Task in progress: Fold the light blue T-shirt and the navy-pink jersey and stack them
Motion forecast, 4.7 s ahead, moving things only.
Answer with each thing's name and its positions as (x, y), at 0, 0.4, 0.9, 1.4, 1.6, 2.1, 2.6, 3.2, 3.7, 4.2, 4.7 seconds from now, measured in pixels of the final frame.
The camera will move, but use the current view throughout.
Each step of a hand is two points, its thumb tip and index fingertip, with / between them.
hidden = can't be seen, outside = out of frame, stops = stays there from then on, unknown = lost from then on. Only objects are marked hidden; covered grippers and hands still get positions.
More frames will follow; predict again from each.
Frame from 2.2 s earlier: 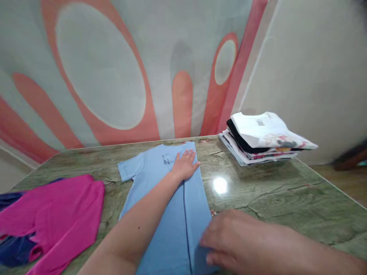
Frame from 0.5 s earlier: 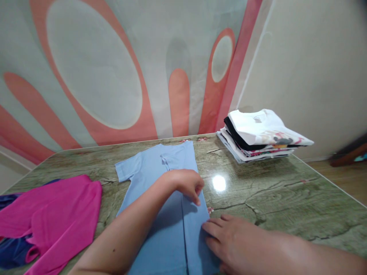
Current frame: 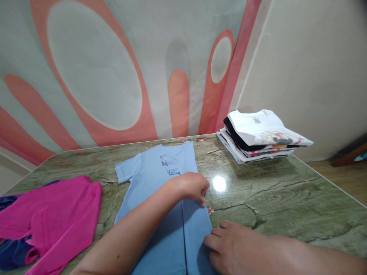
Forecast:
light blue T-shirt: (166, 200) (166, 200) (167, 197) (166, 196) (167, 196) (168, 194) (168, 193) stops
left hand: (204, 205)/(201, 195) (192, 160)/(194, 159) (188, 150)/(192, 146) (188, 144)/(191, 140) (193, 153)/(195, 148) (193, 149)/(195, 143) (195, 163)/(195, 153) (195, 162)/(196, 153) (168, 190)/(171, 178) outside/(223, 238) (202, 274)/(219, 239)
right hand: (221, 270)/(222, 266) (200, 244)/(195, 234) (191, 206)/(184, 187) unknown

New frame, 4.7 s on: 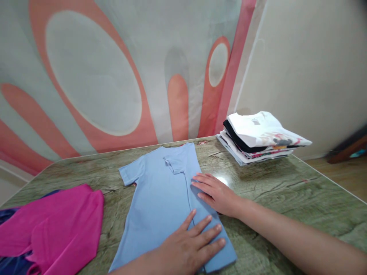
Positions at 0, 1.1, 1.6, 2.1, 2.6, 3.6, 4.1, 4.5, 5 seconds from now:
left hand: outside/(228, 245) (164, 234)/(167, 207) (164, 236)/(167, 206) (155, 200)/(160, 185) (171, 159)/(166, 157) (163, 158)/(166, 154) (170, 160)/(174, 156) (173, 166)/(173, 157) (172, 172)/(175, 158)
right hand: (201, 194)/(192, 184) (172, 167)/(169, 161) (162, 171)/(164, 158) (177, 162)/(171, 162) (183, 160)/(176, 162) (180, 161)/(174, 157) (173, 165)/(173, 155) (170, 172)/(172, 154) (173, 174)/(172, 155)

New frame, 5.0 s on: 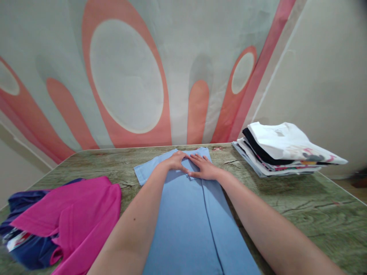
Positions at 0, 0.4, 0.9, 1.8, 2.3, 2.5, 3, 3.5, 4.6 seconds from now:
left hand: (187, 174)/(190, 159) (195, 156)/(200, 151) (203, 166)/(200, 156) (189, 166)/(186, 154) (144, 163)/(140, 159) (146, 165)/(140, 164) (166, 161)/(166, 153) (169, 168)/(168, 159) (144, 168)/(139, 168)
right hand: (189, 175)/(188, 156) (203, 159)/(198, 152) (203, 158)/(200, 153) (198, 158)/(197, 150) (182, 175)/(182, 162) (183, 170)/(183, 156) (184, 172)/(183, 163) stops

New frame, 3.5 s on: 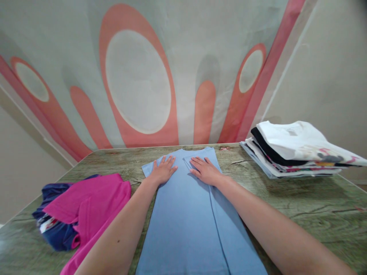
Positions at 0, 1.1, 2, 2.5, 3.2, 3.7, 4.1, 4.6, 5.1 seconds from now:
light blue T-shirt: (192, 200) (192, 200) (199, 199) (199, 201) (208, 205) (207, 203) (207, 203) (204, 202) (203, 200)
left hand: (176, 166)/(176, 158) (153, 166)/(149, 166) (168, 213)/(164, 201) unknown
right hand: (191, 171)/(190, 162) (192, 171)/(190, 162) (197, 168)/(193, 166) (195, 163)/(198, 166) (196, 152)/(192, 151) (198, 159)/(198, 153) (202, 162)/(200, 154) (204, 161)/(204, 158) (203, 162)/(201, 158)

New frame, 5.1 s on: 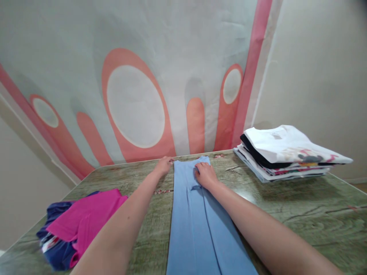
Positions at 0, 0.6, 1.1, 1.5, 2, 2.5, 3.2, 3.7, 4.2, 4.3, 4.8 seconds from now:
left hand: (171, 164)/(175, 162) (178, 163)/(175, 162) (181, 165)/(182, 162) (182, 162)/(180, 162) (178, 165)/(180, 164) (185, 173)/(186, 166) (192, 220)/(204, 220) (196, 262)/(197, 270) (191, 265)/(199, 272) (191, 264)/(202, 271) (202, 266)/(220, 260)
right hand: (197, 170)/(196, 166) (199, 169)/(198, 166) (199, 167)/(198, 166) (200, 168)/(198, 163) (201, 169)/(198, 164) (201, 169)/(198, 165) (202, 169)/(198, 165) (200, 171)/(199, 165) (194, 165)/(191, 163) (195, 163)/(192, 160) (197, 165)/(196, 162)

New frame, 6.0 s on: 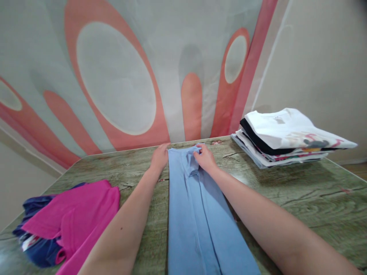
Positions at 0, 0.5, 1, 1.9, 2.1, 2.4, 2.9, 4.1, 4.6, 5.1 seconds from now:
light blue T-shirt: (198, 199) (199, 201) (196, 204) (190, 203) (192, 203) (192, 204) (192, 214) (193, 205) (191, 202) (191, 200)
left hand: (168, 151)/(171, 144) (183, 162)/(181, 153) (181, 179)/(181, 167) (190, 185)/(185, 170) (192, 188)/(186, 172) (199, 233)/(190, 200) outside/(188, 225) (183, 173)/(188, 171) (182, 169)/(185, 167) (182, 165)/(180, 167)
right hand: (195, 152)/(197, 147) (198, 155)/(196, 146) (172, 200)/(166, 196) (199, 269)/(186, 269) (210, 204)/(198, 197) (207, 212)/(198, 199) (210, 244)/(207, 233) (195, 162)/(195, 159) (193, 159)/(193, 150) (187, 167)/(182, 158)

